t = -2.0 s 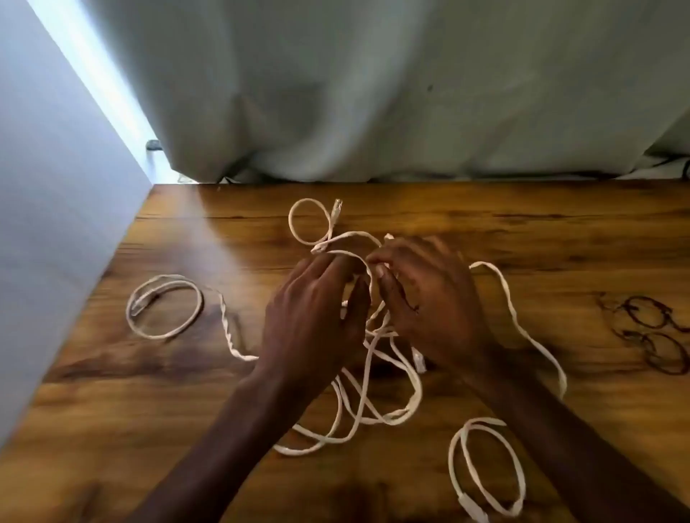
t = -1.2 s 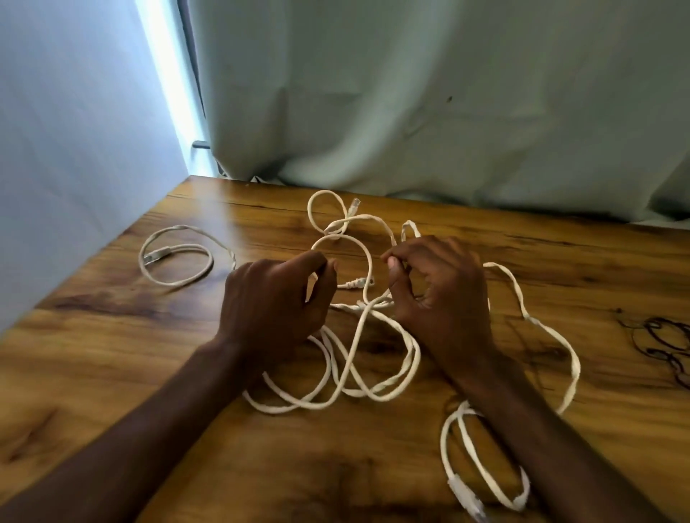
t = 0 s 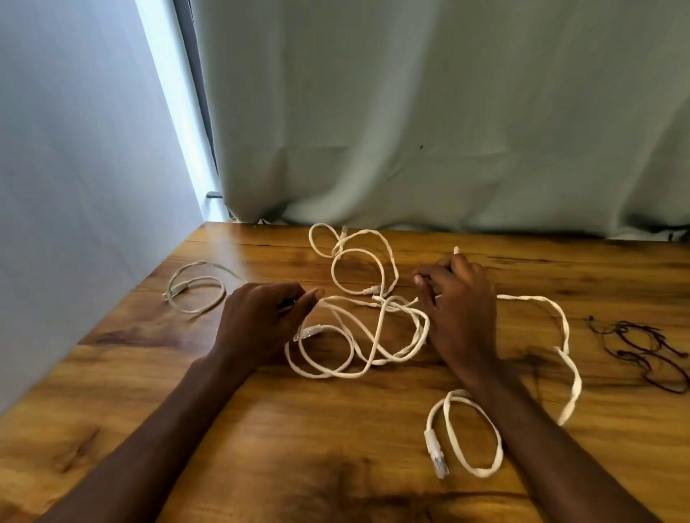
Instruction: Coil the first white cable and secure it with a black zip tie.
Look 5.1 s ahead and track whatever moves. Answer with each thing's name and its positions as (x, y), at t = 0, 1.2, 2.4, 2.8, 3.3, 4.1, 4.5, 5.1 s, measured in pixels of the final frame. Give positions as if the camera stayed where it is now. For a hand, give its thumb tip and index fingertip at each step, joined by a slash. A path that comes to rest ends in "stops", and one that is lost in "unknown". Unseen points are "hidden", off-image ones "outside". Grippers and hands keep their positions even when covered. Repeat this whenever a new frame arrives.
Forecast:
white ethernet cable: (345, 300) (363, 302) (363, 206) (354, 228) (409, 196) (384, 215) (336, 265) (332, 295)
left hand: (320, 290)/(306, 311) (334, 288)/(318, 304) (287, 209)/(285, 223) (286, 199)/(300, 226) (353, 244)/(360, 239) (397, 262)/(399, 250) (295, 209)/(296, 219) (311, 229)/(311, 236)
right hand: (421, 277)/(420, 273) (441, 265)/(438, 263) (459, 202)/(448, 194) (385, 266)/(376, 218) (426, 223)/(414, 218) (388, 237)/(389, 224) (399, 247)/(392, 235) (368, 282)/(359, 274)

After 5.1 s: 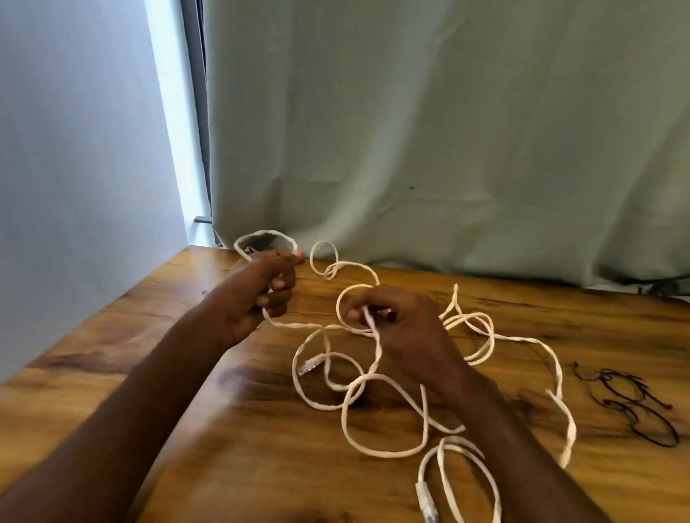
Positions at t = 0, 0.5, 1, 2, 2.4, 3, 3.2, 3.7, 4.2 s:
white ethernet cable: (318, 326) (365, 303) (326, 281) (341, 282) (403, 363) (367, 247) (357, 272) (356, 275) (372, 302)
left hand: (301, 258)/(300, 265) (315, 267)/(301, 299) (332, 314)/(292, 322) (288, 229)/(324, 231) (345, 268)/(342, 288) (325, 269)/(328, 307) (324, 271)/(319, 303) (337, 266)/(336, 295) (363, 313)/(349, 308)
right hand: (356, 315)/(347, 306) (419, 327)/(392, 291) (319, 284)/(298, 244) (343, 304)/(342, 317) (320, 363)/(307, 329) (409, 248)/(402, 230) (376, 285)/(375, 255) (378, 272)/(382, 268) (389, 285)/(395, 310)

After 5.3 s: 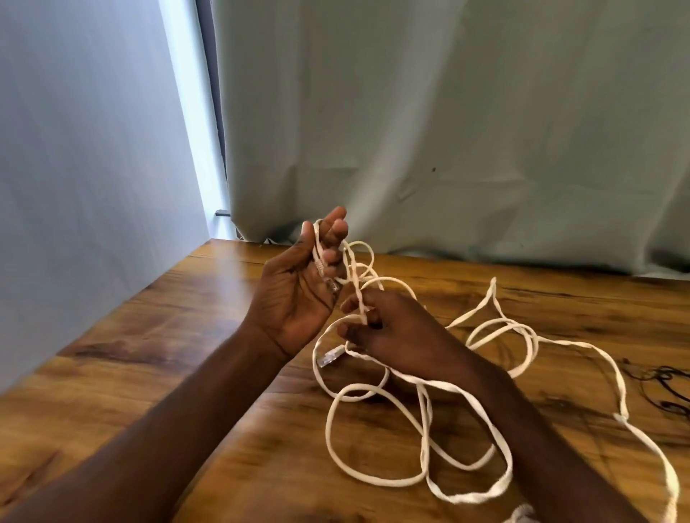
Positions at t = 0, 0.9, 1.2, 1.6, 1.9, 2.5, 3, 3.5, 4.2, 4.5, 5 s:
white ethernet cable: (354, 280) (365, 262) (363, 259) (379, 269) (361, 253) (373, 259) (323, 262) (303, 223) (341, 265) (366, 264) (315, 235)
left hand: (312, 229)/(349, 216) (351, 264)/(371, 294) (345, 253)/(364, 288) (363, 262)/(359, 291) (337, 236)/(348, 248) (349, 247)/(372, 249) (313, 219)/(333, 228) (318, 226)/(312, 238) (330, 224)/(337, 277) (348, 240)/(380, 247) (302, 213)/(307, 206)
right hand: (334, 326)/(339, 310) (429, 252)/(411, 222) (434, 243)/(413, 221) (445, 239)/(436, 225) (433, 251)/(423, 245) (449, 242)/(450, 251) (346, 313)/(328, 292) (353, 282)/(335, 251) (397, 251)/(393, 235) (421, 247)/(408, 237) (357, 288)/(357, 306)

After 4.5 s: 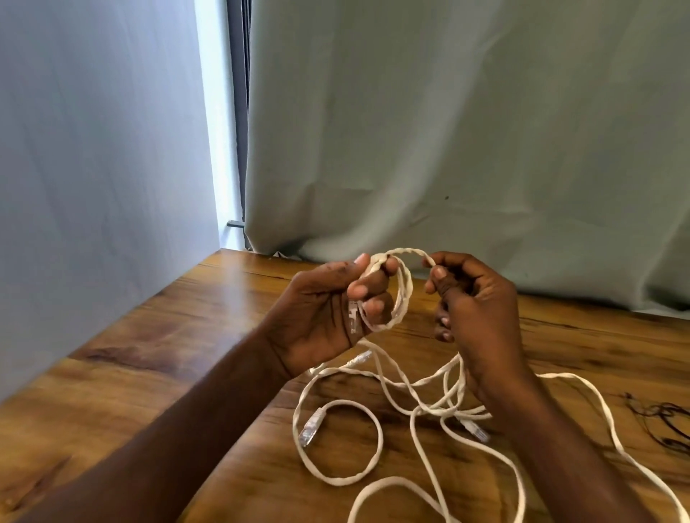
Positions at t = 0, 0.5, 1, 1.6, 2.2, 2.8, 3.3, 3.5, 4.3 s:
white ethernet cable: (386, 286) (338, 255) (359, 267) (375, 308) (385, 290) (395, 313) (356, 258) (322, 248) (378, 309)
left hand: (372, 262)/(403, 271) (329, 234)/(335, 227) (362, 252)/(385, 257) (380, 278)/(382, 315) (366, 261)/(376, 295) (384, 285)/(408, 320) (338, 237)/(339, 243) (290, 221)/(308, 224) (381, 281)/(360, 315)
right hand: (438, 273)/(426, 263) (374, 308)/(373, 326) (334, 356)/(354, 359) (417, 285)/(422, 275) (398, 286)/(384, 268) (416, 313)/(385, 298) (367, 309)/(360, 306) (328, 330)/(317, 330) (415, 284)/(395, 276)

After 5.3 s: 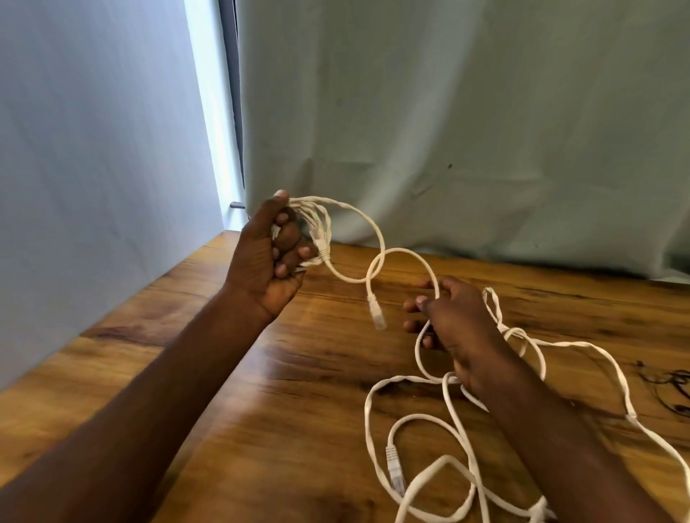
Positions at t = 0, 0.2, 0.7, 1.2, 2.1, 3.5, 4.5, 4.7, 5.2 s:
white ethernet cable: (318, 229) (315, 229) (327, 246) (343, 267) (374, 280) (374, 284) (391, 292) (394, 291) (400, 295)
white ethernet cable: (437, 399) (435, 400) (427, 415) (420, 437) stops
left hand: (288, 195)/(279, 222) (286, 194)/(278, 220) (308, 203)/(310, 236) (328, 217)/(320, 247) (360, 241)/(389, 269) (382, 262)/(395, 268) (389, 272)/(390, 265) (396, 263)/(404, 268) (393, 259)/(412, 282)
right hand: (424, 296)/(412, 284) (429, 305)/(415, 285) (409, 307)/(419, 265) (365, 320)/(346, 305) (352, 295)/(353, 275) (388, 268)/(379, 255) (411, 249)/(401, 234) (420, 246)/(400, 252) (428, 248)/(419, 252)

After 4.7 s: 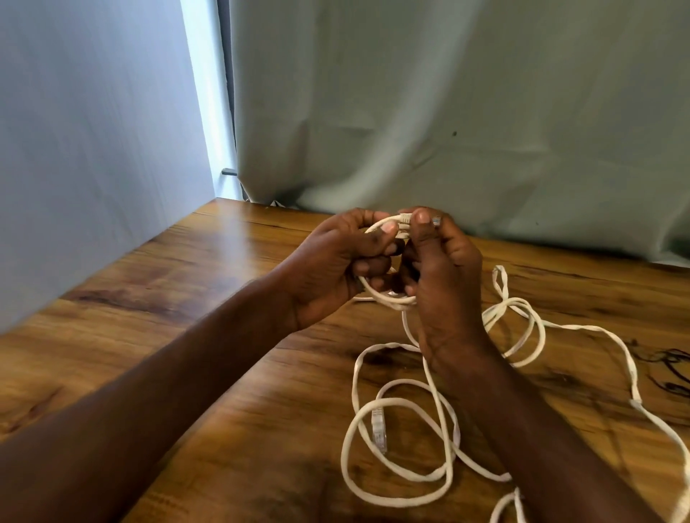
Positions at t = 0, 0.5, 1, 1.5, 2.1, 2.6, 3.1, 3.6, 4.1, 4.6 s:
white ethernet cable: (390, 260) (396, 264) (398, 251) (421, 265) (394, 236) (668, 164) (629, 294) (649, 329) (655, 334) (642, 280)
white ethernet cable: (410, 408) (410, 408) (410, 408) (410, 408) (332, 309) (319, 301) stops
white ethernet cable: (615, 340) (615, 340) (615, 340) (613, 357) (501, 303) (498, 308) stops
left hand: (393, 230)/(402, 237) (390, 227)/(410, 251) (387, 216)/(400, 228) (402, 229)/(398, 234) (374, 202)/(366, 203) (620, 105)/(613, 112) (602, 252)/(600, 257) (626, 289)/(622, 289) (635, 294)/(626, 294) (609, 241)/(608, 247)
right hand: (419, 214)/(399, 219) (428, 215)/(418, 220) (424, 204)/(418, 208) (463, 431)/(463, 338) (358, 333)/(368, 287) (656, 248)/(641, 279) outside (687, 401)/outside outside outside

